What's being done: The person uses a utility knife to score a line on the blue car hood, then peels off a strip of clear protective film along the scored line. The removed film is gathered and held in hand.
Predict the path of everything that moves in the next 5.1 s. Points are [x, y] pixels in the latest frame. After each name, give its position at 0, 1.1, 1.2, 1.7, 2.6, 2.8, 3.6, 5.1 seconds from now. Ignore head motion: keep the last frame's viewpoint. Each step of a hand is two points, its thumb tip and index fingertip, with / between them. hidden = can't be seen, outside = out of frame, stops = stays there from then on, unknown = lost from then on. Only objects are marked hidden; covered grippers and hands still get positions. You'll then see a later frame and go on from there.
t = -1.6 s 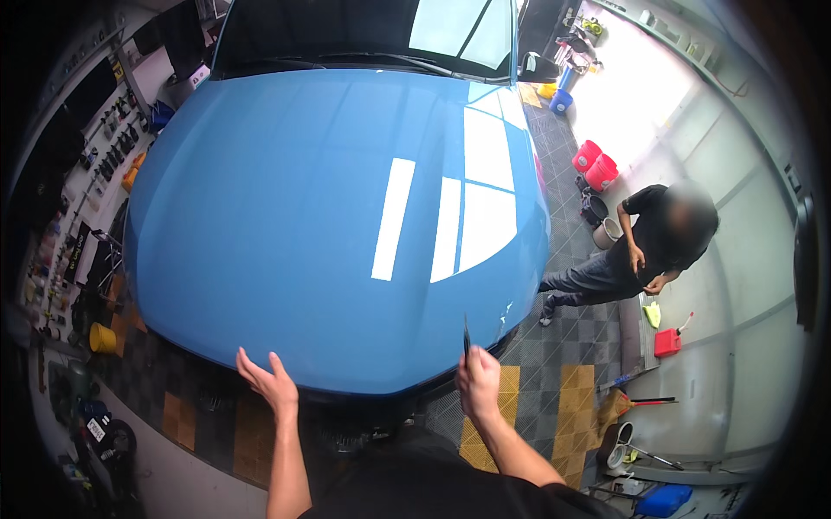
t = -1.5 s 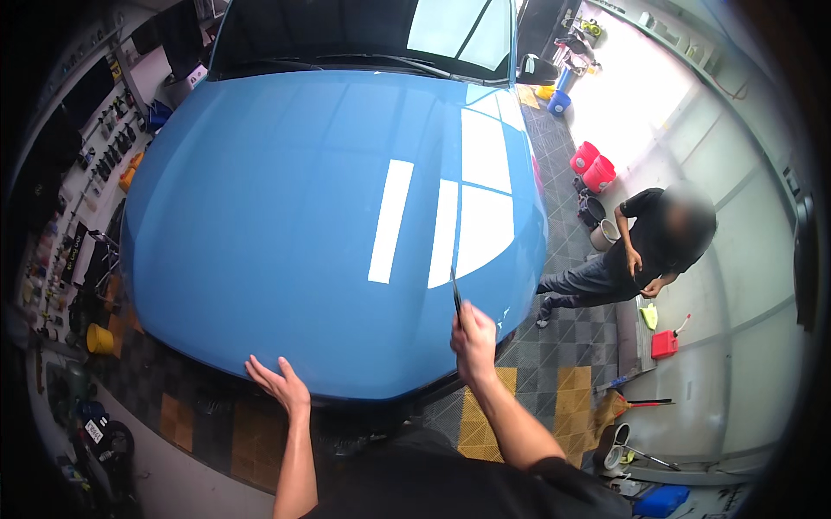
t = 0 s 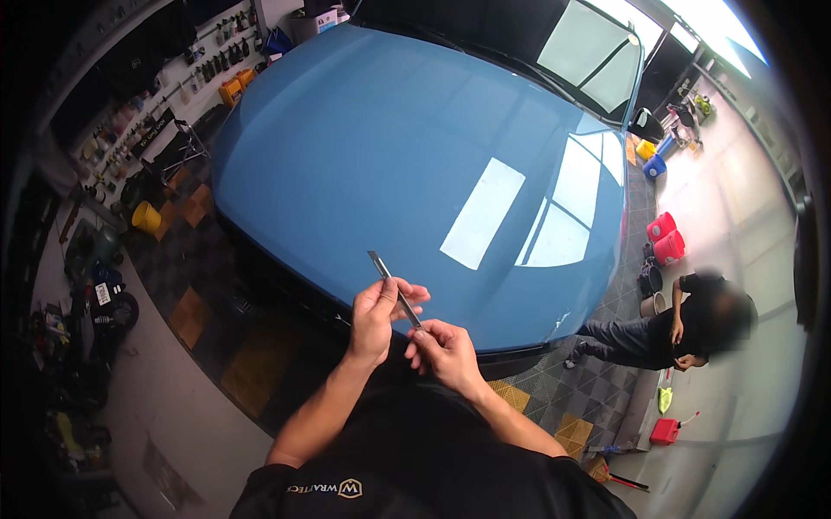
slim metal utility knife: [395, 291] [494, 386] [496, 389] [500, 400] [520, 435] [514, 427] [485, 391] [457, 390]
left hand: [388, 274]/[408, 281] [481, 397]/[487, 406] [483, 401]/[489, 410] [489, 411]/[493, 420] [513, 443]/[505, 451] [499, 494]/[493, 499] [493, 381]/[501, 386] [456, 379]/[469, 379]
right hand: [415, 329]/[408, 335] [510, 390]/[512, 385] [512, 393]/[513, 389] [516, 402]/[518, 399] [528, 444]/[529, 444] [501, 496]/[503, 494] [460, 457]/[464, 459] [457, 427]/[456, 412]

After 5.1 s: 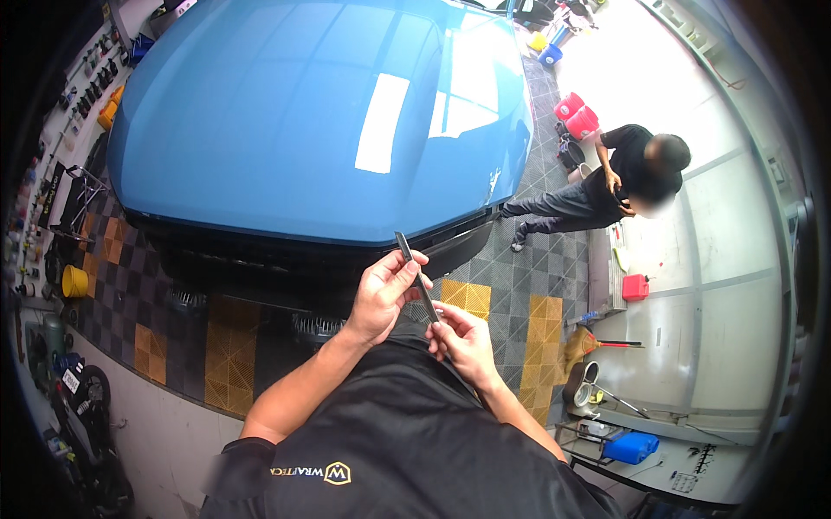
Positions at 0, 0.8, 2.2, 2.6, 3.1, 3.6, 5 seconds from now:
slim metal utility knife: [418, 279] [414, 275] [418, 108] [467, 20] [467, 9] [460, 10] [455, 20]
left hand: [413, 263]/[425, 261] [408, 262]/[418, 261] [307, 254]/[256, 232] [316, 274]/[260, 251] [311, 302]/[255, 276] unknown
right hand: [435, 321]/[427, 307] [440, 317]/[431, 306] [429, 125]/[418, 122] [464, 28]/[466, 29] [469, 14]/[473, 16] [464, 13]/[471, 17] [458, 23]/[463, 26]

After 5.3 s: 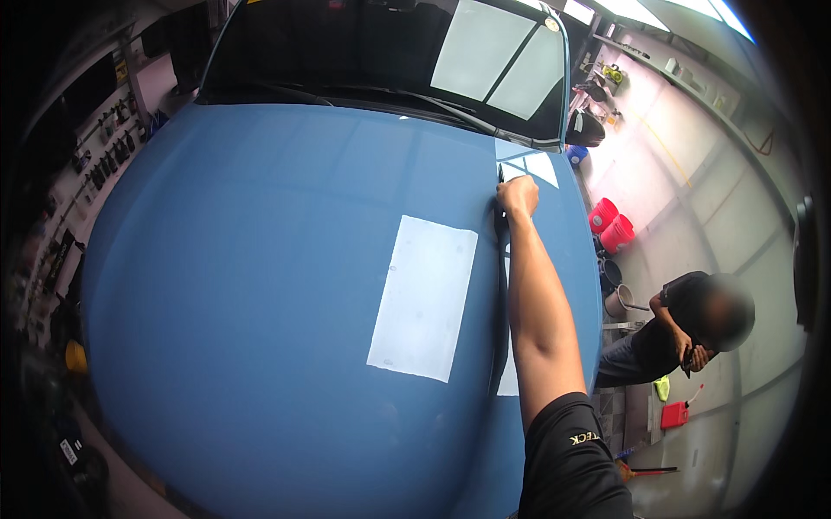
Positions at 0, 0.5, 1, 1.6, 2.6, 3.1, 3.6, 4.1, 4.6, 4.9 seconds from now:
slim metal utility knife: [500, 176] [499, 202] [498, 231] [499, 268] [493, 361] [484, 407] [475, 442] [466, 474] [451, 498] [443, 514]
left hand: outside outside/[274, 516] outside/[272, 507] outside/[276, 503] [347, 516]/[279, 494] [349, 515]/[279, 492] [344, 516]/[276, 490] stops
right hand: [505, 188]/[510, 190] [503, 215]/[506, 215] [501, 247]/[504, 245] [499, 287]/[506, 281] [492, 386]/[504, 372] [482, 431]/[495, 416] [467, 467]/[481, 454] [456, 491]/[469, 481] [443, 513]/[454, 505] outside

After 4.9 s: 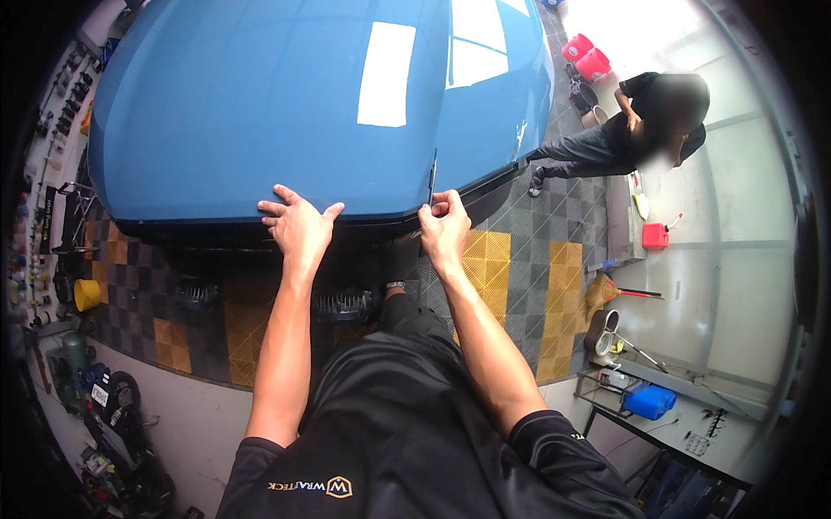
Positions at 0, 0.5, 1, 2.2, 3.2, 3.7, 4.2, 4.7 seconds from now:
slim metal utility knife: [432, 184] [423, 211] [414, 226] [398, 233] [502, 316] hidden hidden hidden
right hand: [427, 204]/[435, 199] [416, 234]/[424, 228] [408, 251]/[413, 246] [393, 249]/[398, 243] [502, 335]/[501, 322] [469, 330]/[472, 330] [473, 324]/[476, 327] [471, 324]/[469, 335]

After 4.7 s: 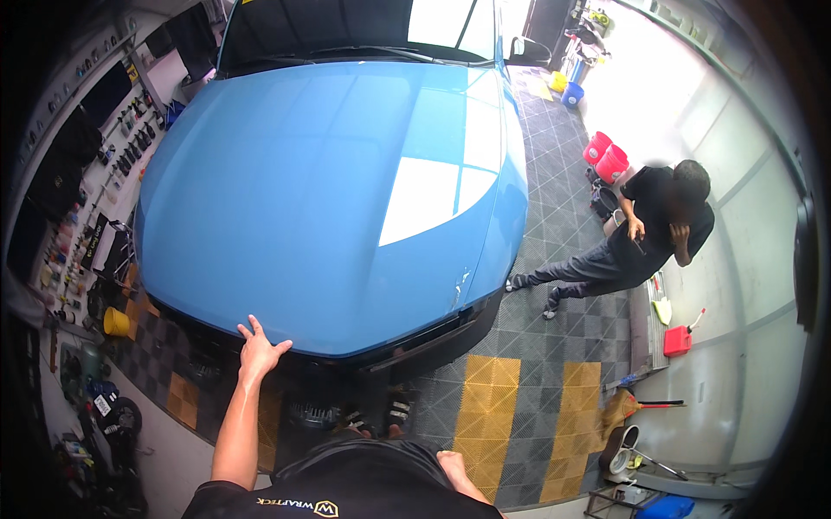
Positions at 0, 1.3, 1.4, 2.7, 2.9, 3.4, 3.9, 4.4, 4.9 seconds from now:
strip of clear protective film: hidden hidden hidden hidden hidden [425, 296] [426, 287] [433, 286] [441, 286]
left hand: [289, 345]/[244, 314] [285, 348]/[245, 318] [281, 347]/[244, 319] [428, 296]/[427, 301] [427, 301]/[429, 305] [448, 300]/[409, 304] [414, 295]/[414, 296] [442, 287]/[440, 281] [448, 306]/[416, 293]
right hand: [437, 451]/[435, 460] [487, 477]/[489, 477] [490, 476]/[492, 476] [455, 291]/[439, 276] [425, 297]/[402, 292] [425, 289]/[422, 287] [431, 283]/[428, 279] [432, 280]/[411, 282] [432, 283]/[430, 281]

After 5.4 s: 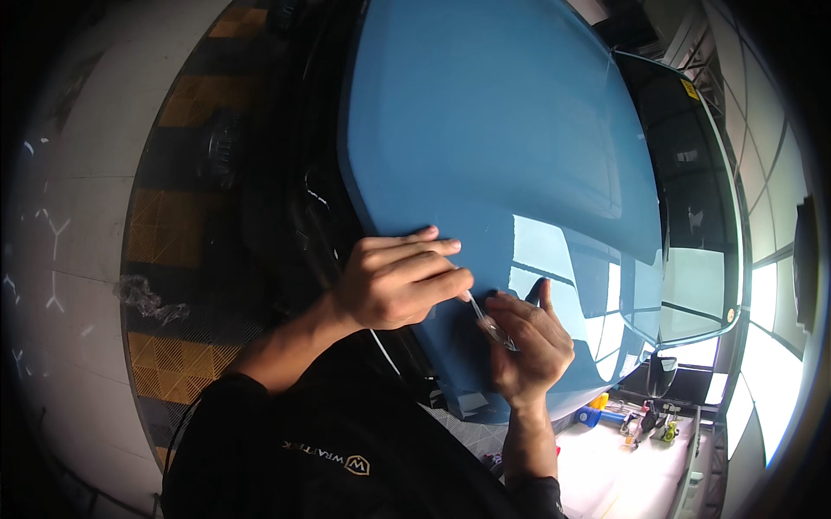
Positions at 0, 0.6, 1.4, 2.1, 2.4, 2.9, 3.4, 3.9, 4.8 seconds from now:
strip of clear protective film: [488, 322] [478, 304] [463, 279] [472, 297] [460, 276] [441, 244] [507, 193] [478, 216] [491, 264]
left hand: [461, 280]/[460, 276] [478, 307]/[479, 301] [440, 238]/[435, 230] [463, 264]/[466, 257] [435, 275]/[437, 268] [392, 238]/[413, 186] [478, 168]/[489, 173] [394, 241]/[393, 199] [438, 287]/[410, 252]
right hand: [482, 318]/[493, 316] [479, 290]/[485, 272] [473, 284]/[483, 277] [470, 294]/[473, 225] [461, 251]/[452, 221] [464, 236]/[462, 227] [494, 202]/[486, 196] [479, 182]/[473, 173] [521, 239]/[501, 235]

